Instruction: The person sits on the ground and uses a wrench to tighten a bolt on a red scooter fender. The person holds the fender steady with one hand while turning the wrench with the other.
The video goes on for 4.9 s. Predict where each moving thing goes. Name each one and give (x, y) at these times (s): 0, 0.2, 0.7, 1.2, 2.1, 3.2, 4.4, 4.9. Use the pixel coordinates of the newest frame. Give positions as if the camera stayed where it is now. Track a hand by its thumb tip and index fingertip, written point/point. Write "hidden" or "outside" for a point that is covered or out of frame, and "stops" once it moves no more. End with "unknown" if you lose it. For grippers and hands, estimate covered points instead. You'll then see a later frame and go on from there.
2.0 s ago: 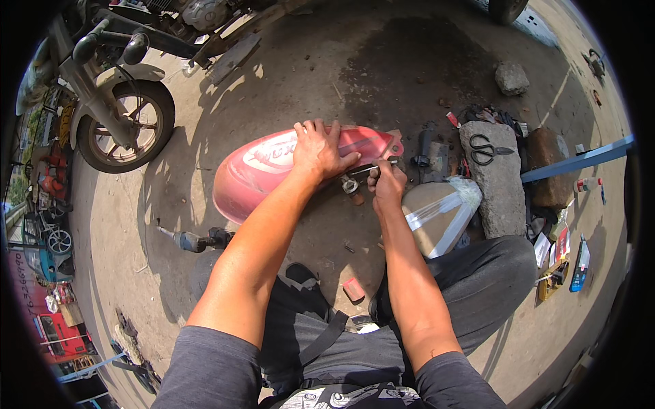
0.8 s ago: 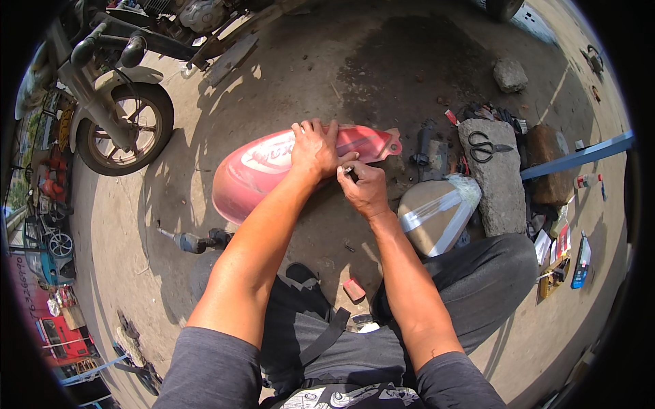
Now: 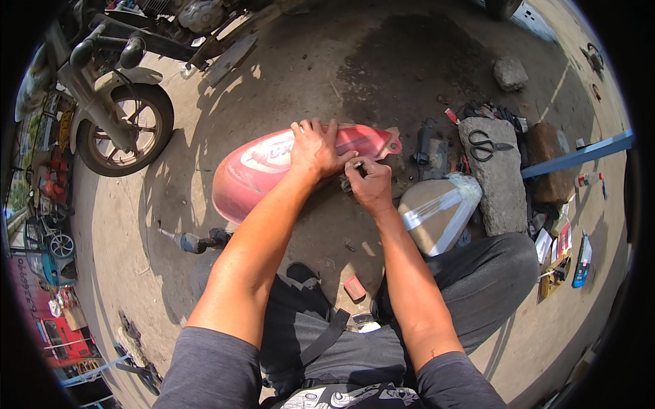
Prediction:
metal wrench: (359, 170) (368, 164) (372, 165) (370, 164) (363, 167) (371, 166) stops
right hand: (352, 162)/(354, 167) (363, 158)/(363, 164) (377, 156)/(373, 164) (371, 155)/(367, 164) (359, 161)/(358, 165) (377, 156)/(375, 163) stops

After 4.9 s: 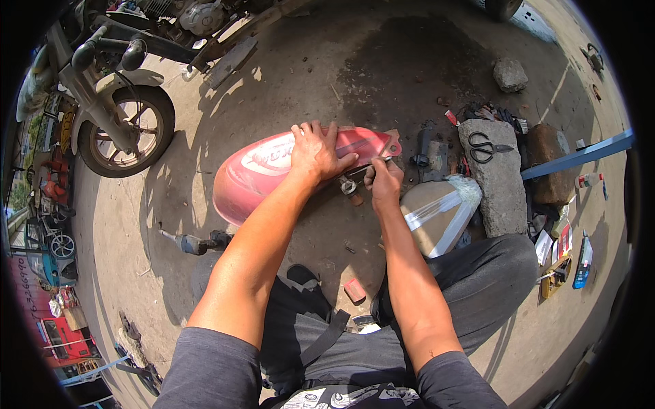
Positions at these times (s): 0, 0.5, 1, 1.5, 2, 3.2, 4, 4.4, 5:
metal wrench: (369, 166) (373, 162) (370, 167) (371, 164) (370, 167) (389, 161) (390, 162) (386, 163) (377, 167)
left hand: (354, 156)/(331, 125) (354, 156)/(330, 124) (354, 156)/(331, 126) (353, 155)/(330, 125) (354, 156)/(330, 125) (346, 150)/(325, 118) (275, 170)/(259, 140) (279, 165)/(262, 138) (285, 163)/(263, 138)
right hand: (373, 157)/(370, 165) (372, 155)/(369, 165) (376, 158)/(373, 165) (373, 154)/(369, 165) (379, 157)/(376, 166) (398, 151)/(394, 156) (401, 152)/(391, 161) (395, 152)/(388, 162) (386, 155)/(381, 163)

